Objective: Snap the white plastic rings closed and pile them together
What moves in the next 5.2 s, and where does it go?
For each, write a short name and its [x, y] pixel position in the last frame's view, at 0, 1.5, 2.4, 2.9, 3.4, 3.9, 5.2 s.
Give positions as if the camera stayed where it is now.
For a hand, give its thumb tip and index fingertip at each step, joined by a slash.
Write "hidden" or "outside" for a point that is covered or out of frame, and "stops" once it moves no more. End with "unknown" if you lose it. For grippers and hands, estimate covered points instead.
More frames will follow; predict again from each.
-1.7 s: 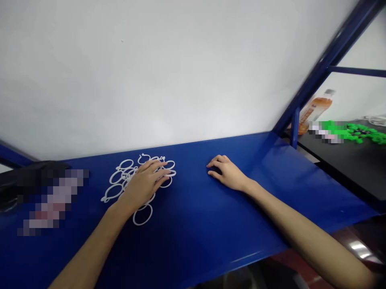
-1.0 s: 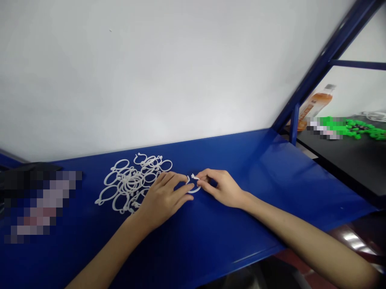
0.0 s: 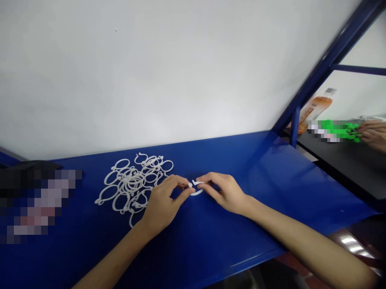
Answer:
white plastic ring: [196, 188] [228, 165] stops
white plastic ring: [167, 166] [177, 174] [202, 196] [199, 203] [216, 168] hidden [221, 163]
white plastic ring: hidden hidden hidden hidden [172, 186] [175, 188] [200, 197]
left hand: [190, 186]/[188, 188] [176, 178]/[177, 178] [193, 194]/[190, 189] [188, 189]/[189, 193] [179, 184]/[178, 175] [173, 180]/[171, 184] [192, 191]/[190, 189]
right hand: [202, 187]/[198, 184] [203, 182]/[199, 176] [202, 189]/[197, 187] [198, 198]/[197, 200] [217, 163]/[211, 162] [216, 165]/[211, 160] [202, 190]/[195, 188]

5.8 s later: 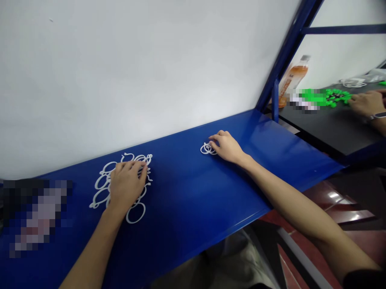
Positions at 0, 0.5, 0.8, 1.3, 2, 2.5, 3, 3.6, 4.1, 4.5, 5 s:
white plastic ring: hidden [161, 162] [178, 174] [182, 176] [184, 187] [192, 161] [215, 143] stops
white plastic ring: hidden hidden hidden hidden hidden hidden [155, 167] [180, 177] [187, 182] [185, 175] [185, 179]
left hand: [146, 167]/[146, 165] [162, 172]/[163, 169] [180, 185]/[183, 185] [179, 179]/[177, 171] [173, 178]/[180, 179] [167, 171]/[162, 165] [160, 171]/[162, 170] [182, 187]/[188, 189] [178, 181]/[178, 175] [177, 177]/[176, 180] [181, 181]/[178, 177]
right hand: [210, 142]/[209, 140] [199, 150]/[196, 146] [184, 184]/[185, 180] [185, 188]/[187, 185] [185, 182]/[183, 186] [193, 156]/[189, 156] [212, 139]/[215, 138] [185, 174]/[183, 172] [187, 176]/[184, 175] [185, 177]/[180, 171] [188, 175]/[183, 174]

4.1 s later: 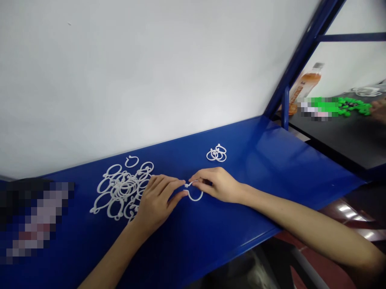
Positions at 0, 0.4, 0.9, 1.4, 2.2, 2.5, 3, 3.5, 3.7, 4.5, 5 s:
white plastic ring: [195, 192] [193, 184] [193, 188] [192, 204] [221, 144] stops
white plastic ring: hidden hidden hidden hidden hidden [151, 179] [176, 177] [179, 182] [179, 185] [193, 192] [195, 189]
left hand: [184, 189]/[185, 183] [183, 185]/[181, 188] [187, 189]/[183, 185] [181, 189]/[183, 192] [151, 173]/[153, 167] [154, 174]/[160, 166] [176, 186]/[176, 186] [179, 186]/[175, 182] [180, 187]/[173, 185] [182, 188]/[182, 188] [184, 185]/[182, 182]
right hand: [194, 184]/[190, 183] [192, 186]/[187, 178] [195, 184]/[189, 182] [192, 199]/[190, 200] [224, 141]/[222, 138] [224, 139]/[222, 136] [198, 174]/[190, 165] [191, 194]/[184, 177] [187, 203]/[186, 189] [192, 188]/[189, 191] [194, 183]/[188, 186]

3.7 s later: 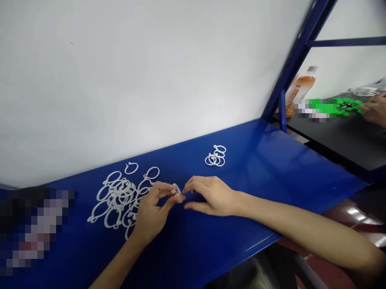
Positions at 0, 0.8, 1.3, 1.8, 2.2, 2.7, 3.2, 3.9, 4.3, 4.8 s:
white plastic ring: [177, 191] [191, 198] [193, 195] [220, 145] [216, 148] [213, 147] stops
white plastic ring: [153, 173] [153, 173] [153, 173] [164, 176] [171, 178] [178, 181] [192, 191] [188, 203] [188, 211] [189, 195]
left hand: [178, 193]/[171, 191] [181, 194]/[181, 194] [182, 191]/[181, 188] [171, 185]/[171, 178] [174, 185]/[170, 177] [173, 186]/[177, 185] [185, 199]/[185, 186] [180, 195]/[183, 195] [181, 199]/[183, 202] [181, 195]/[182, 188]
right hand: [185, 210]/[184, 195] [190, 194]/[188, 197] [192, 189]/[186, 192] [223, 140]/[221, 141] [218, 143]/[215, 144] [218, 139]/[215, 139] [191, 185]/[188, 184] [188, 195]/[187, 197] [187, 201]/[188, 204] [191, 188]/[190, 190]

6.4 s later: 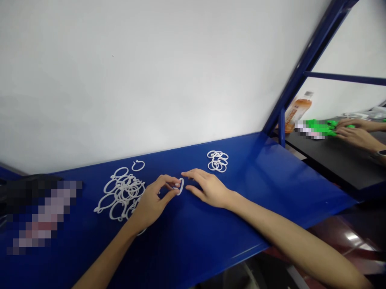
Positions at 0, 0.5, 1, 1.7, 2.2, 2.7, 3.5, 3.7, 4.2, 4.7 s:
white plastic ring: [180, 186] [182, 191] [184, 198] [190, 178] [214, 157] [204, 160] stops
white plastic ring: [138, 165] [138, 165] [138, 165] [138, 165] [138, 165] [151, 176] [188, 187] [187, 192] [185, 188] [185, 200]
left hand: [178, 188]/[178, 184] [183, 191]/[172, 193] [177, 188]/[179, 194] [169, 179]/[168, 171] [155, 176]/[153, 173] [154, 179]/[153, 181] [181, 187]/[182, 176] [183, 188]/[185, 189] [181, 185]/[179, 187] [179, 190]/[182, 190]
right hand: [188, 188]/[181, 175] [186, 192]/[185, 189] [187, 194]/[187, 198] [195, 173]/[191, 173] [218, 153]/[214, 152] [216, 152]/[214, 151] [191, 182]/[190, 185] [188, 189]/[184, 190] [191, 186]/[187, 185] [187, 201]/[185, 202]

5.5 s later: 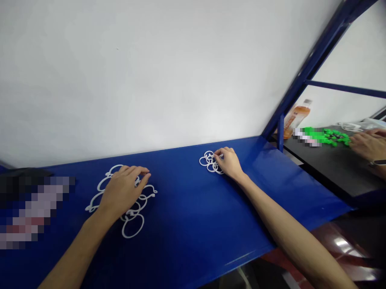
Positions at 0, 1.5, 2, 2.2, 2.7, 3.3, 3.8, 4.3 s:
white plastic ring: hidden [184, 194] [184, 201] [185, 199] [216, 157] [219, 157] hidden hidden
tangled bunch of white rings: hidden [126, 185] [126, 185] [126, 185] [131, 183] [137, 181] [153, 185] [174, 189]
left hand: [150, 174]/[148, 174] [175, 188]/[179, 190] [173, 189]/[182, 193] [176, 189]/[183, 190] [143, 178]/[140, 169] [142, 175]/[143, 171] [156, 175]/[158, 173] [171, 182]/[172, 179]
right hand: [216, 155]/[214, 156] [187, 192]/[182, 189] [187, 198]/[185, 201] [187, 196]/[184, 197] [217, 154]/[212, 151] [221, 153]/[220, 153] [208, 162]/[205, 162] [184, 195]/[180, 185]

